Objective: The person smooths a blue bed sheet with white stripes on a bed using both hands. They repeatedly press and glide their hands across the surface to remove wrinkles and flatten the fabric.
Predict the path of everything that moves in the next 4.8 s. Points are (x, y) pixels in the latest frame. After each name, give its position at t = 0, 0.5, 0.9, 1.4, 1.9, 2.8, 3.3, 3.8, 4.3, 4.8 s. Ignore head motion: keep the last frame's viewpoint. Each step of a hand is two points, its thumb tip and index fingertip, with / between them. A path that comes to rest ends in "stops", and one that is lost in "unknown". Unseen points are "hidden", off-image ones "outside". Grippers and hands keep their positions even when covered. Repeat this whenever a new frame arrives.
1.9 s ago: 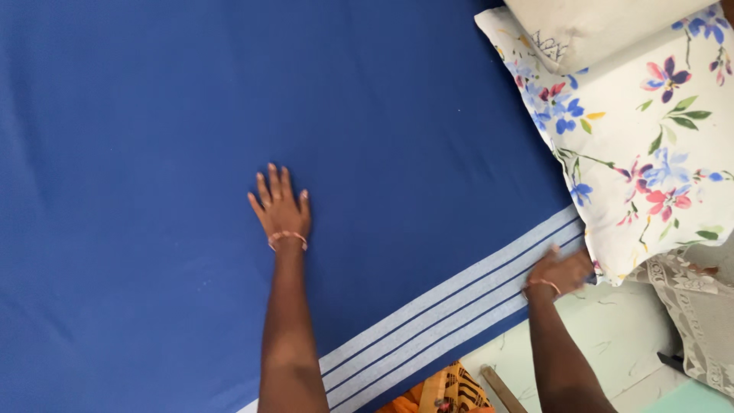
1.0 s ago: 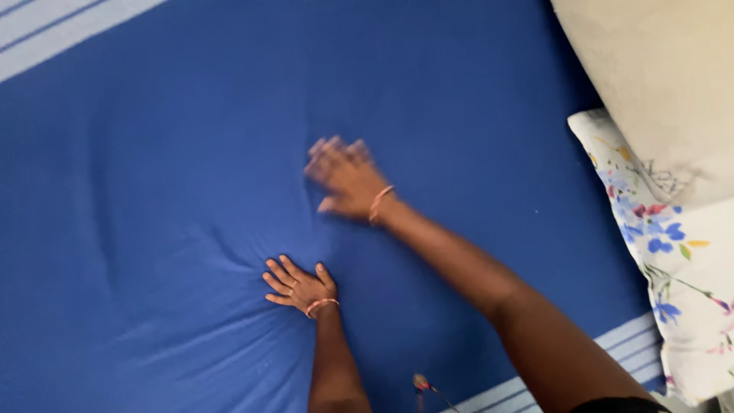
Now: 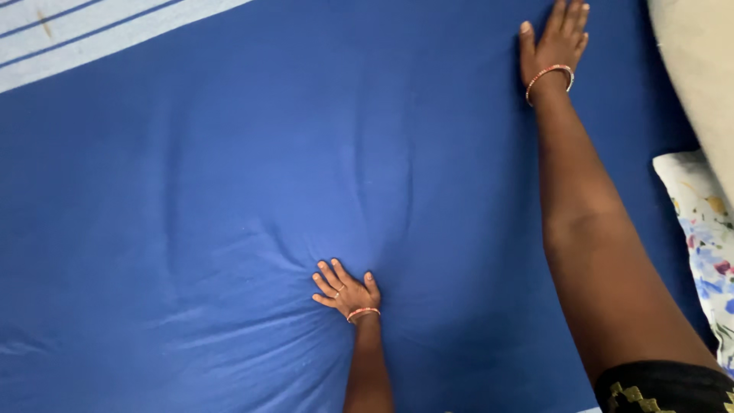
blue bed sheet with white stripes: (327, 212) (322, 219) (327, 215) (337, 211) (329, 210) (319, 198) (322, 223) (362, 297) (357, 316) (360, 326)
left hand: (366, 269)/(330, 259) (370, 271)/(333, 259) (381, 248)/(338, 239) (245, 198)/(197, 184) (328, 147)/(307, 107) (331, 94)/(300, 50) (274, 162)/(238, 133) (207, 339)/(169, 334) (293, 376)/(258, 365) (420, 332)/(403, 302)
right hand: (515, 24)/outside (395, 213)/(404, 177) (467, 189)/(500, 167) (467, 189)/(501, 167) (470, 187)/(504, 166) (472, 185)/(508, 165) (467, 184)/(502, 165) (467, 184)/(501, 160) (411, 399)/(400, 359) (436, 335)/(448, 307)

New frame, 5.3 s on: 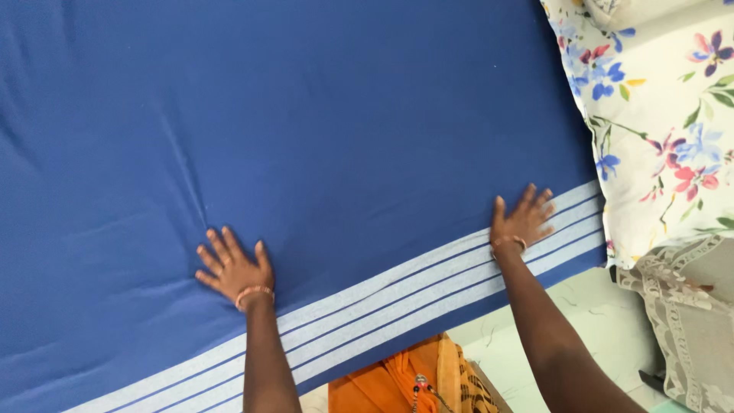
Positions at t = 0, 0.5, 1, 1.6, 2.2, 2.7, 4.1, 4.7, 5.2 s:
blue bed sheet with white stripes: (275, 149) (279, 152) (279, 139) (308, 126) (266, 158) (197, 216) (177, 249) (131, 259) (81, 274)
left hand: (259, 243)/(224, 228) (317, 234)/(288, 211) (372, 292)/(354, 265) (442, 231)/(431, 200) (361, 249)/(343, 223) (262, 293)/(242, 265) (174, 382)/(142, 360) (124, 385)/(92, 367) outside
right hand: (498, 198)/(535, 186) (433, 213)/(462, 187) (497, 265)/(532, 251) (537, 195)/(570, 182) (480, 205)/(513, 187) (332, 247)/(357, 219) (279, 341)/(285, 303) (170, 384)/(174, 341) outside/(69, 389)

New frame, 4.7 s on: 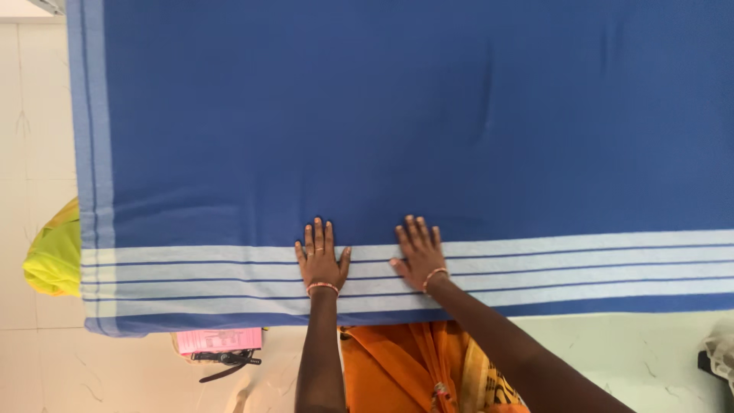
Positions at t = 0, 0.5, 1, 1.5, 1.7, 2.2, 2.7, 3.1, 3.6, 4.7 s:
blue bed sheet with white stripes: (407, 143) (368, 140) (353, 137) (326, 145) (319, 143) (331, 143) (326, 147) (330, 143) (332, 143) (327, 108)
left hand: (349, 246)/(327, 222) (222, 257)/(194, 240) (111, 286)/(81, 297) (104, 282)/(91, 282) (108, 281)/(91, 290) (100, 290)/(114, 295) (75, 298)/(93, 306) (74, 305)/(88, 317) (91, 300)/(98, 318) (127, 135)/(96, 120)
right hand: (390, 259)/(399, 227) (304, 265)/(306, 232) (304, 265)/(309, 232) (313, 264)/(316, 231) (315, 264)/(317, 231) (315, 263)/(317, 230) (313, 264)/(316, 232) (296, 286)/(302, 250) (203, 305)/(200, 277) (291, 170)/(313, 143)

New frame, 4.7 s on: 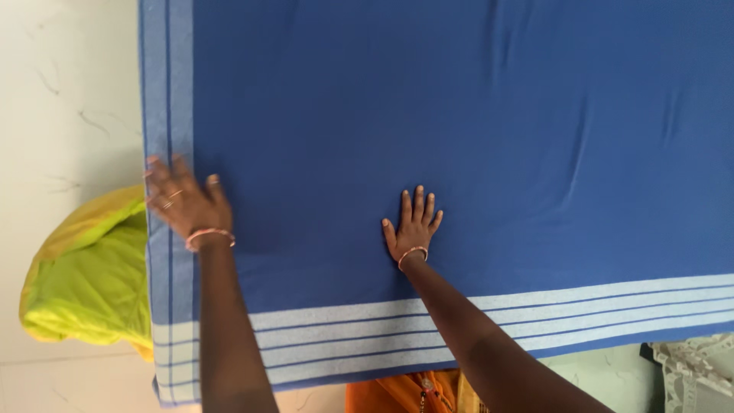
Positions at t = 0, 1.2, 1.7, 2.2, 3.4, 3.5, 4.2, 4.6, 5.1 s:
blue bed sheet with white stripes: (442, 166) (451, 113) (442, 92) (436, 99) (425, 96) (431, 101) (448, 75) (444, 85) (436, 77)
left hand: (210, 179)/(171, 161) (219, 159)/(175, 149) (220, 159)/(173, 148) (222, 158)/(176, 150) (222, 161)/(180, 154) (224, 163)/(182, 157) (180, 111)/(139, 108) outside/(136, 8) outside/(132, 7)
right hand: (384, 219)/(408, 192) (381, 59)/(407, 25) (546, 25)/(579, 19) (389, 16)/outside (338, 31)/outside (286, 64)/(303, 21) (417, 53)/(448, 40) (420, 50)/(450, 39) (412, 51)/(440, 34)

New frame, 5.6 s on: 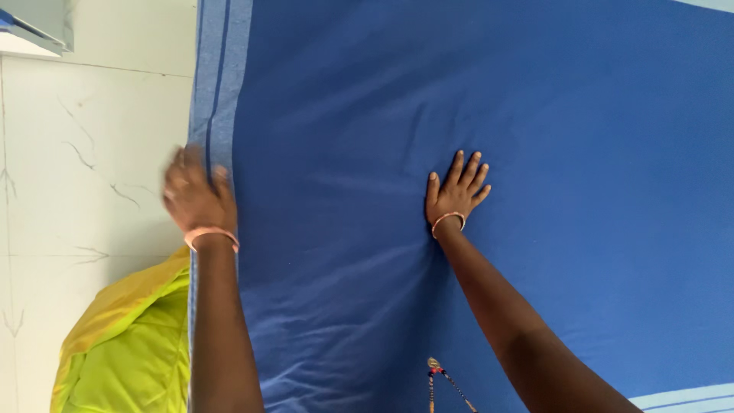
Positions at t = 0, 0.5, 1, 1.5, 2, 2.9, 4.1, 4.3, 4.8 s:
blue bed sheet with white stripes: (476, 212) (457, 211) (465, 207) (473, 187) (476, 178) (469, 175) (452, 180) (443, 191) (445, 246)
left hand: (215, 169)/(187, 149) (208, 187)/(188, 165) (206, 186)/(187, 167) (195, 150)/(177, 135) (197, 22)/(200, 25) (283, 141)/(243, 114) (285, 146)/(245, 119) (282, 143)/(243, 116) (279, 136)/(248, 113)
right hand: (435, 173)/(464, 152) (251, 253)/(254, 209) (276, 369)/(256, 337) (433, 134)/(462, 116) (431, 144)/(459, 126) (450, 143)/(482, 121) (306, 104)/(297, 61) (515, 39)/(553, 24) (328, 180)/(332, 135)

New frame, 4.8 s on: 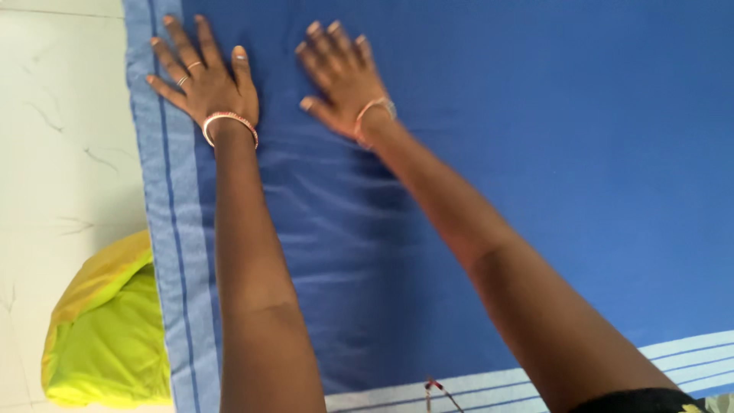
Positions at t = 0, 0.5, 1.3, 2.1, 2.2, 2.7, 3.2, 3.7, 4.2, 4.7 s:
blue bed sheet with white stripes: (447, 178) (455, 206) (464, 240) (491, 237) (487, 227) (501, 230) (511, 235) (493, 167) (514, 73) (491, 38)
left hand: (238, 48)/(195, 19) (158, 246)/(155, 245) (221, 271)/(178, 247) outside outside outside (254, 324)/(215, 326) (401, 103)/(364, 78) (387, 107)/(352, 79) (401, 56)/(357, 28)
right hand: (304, 103)/(304, 45) (260, 325)/(234, 283) outside/(294, 377) outside/(371, 407) outside/(386, 398) (497, 383)/(506, 346) (514, 293)/(539, 262) (493, 209)/(519, 178) (532, 108)/(554, 76) outside

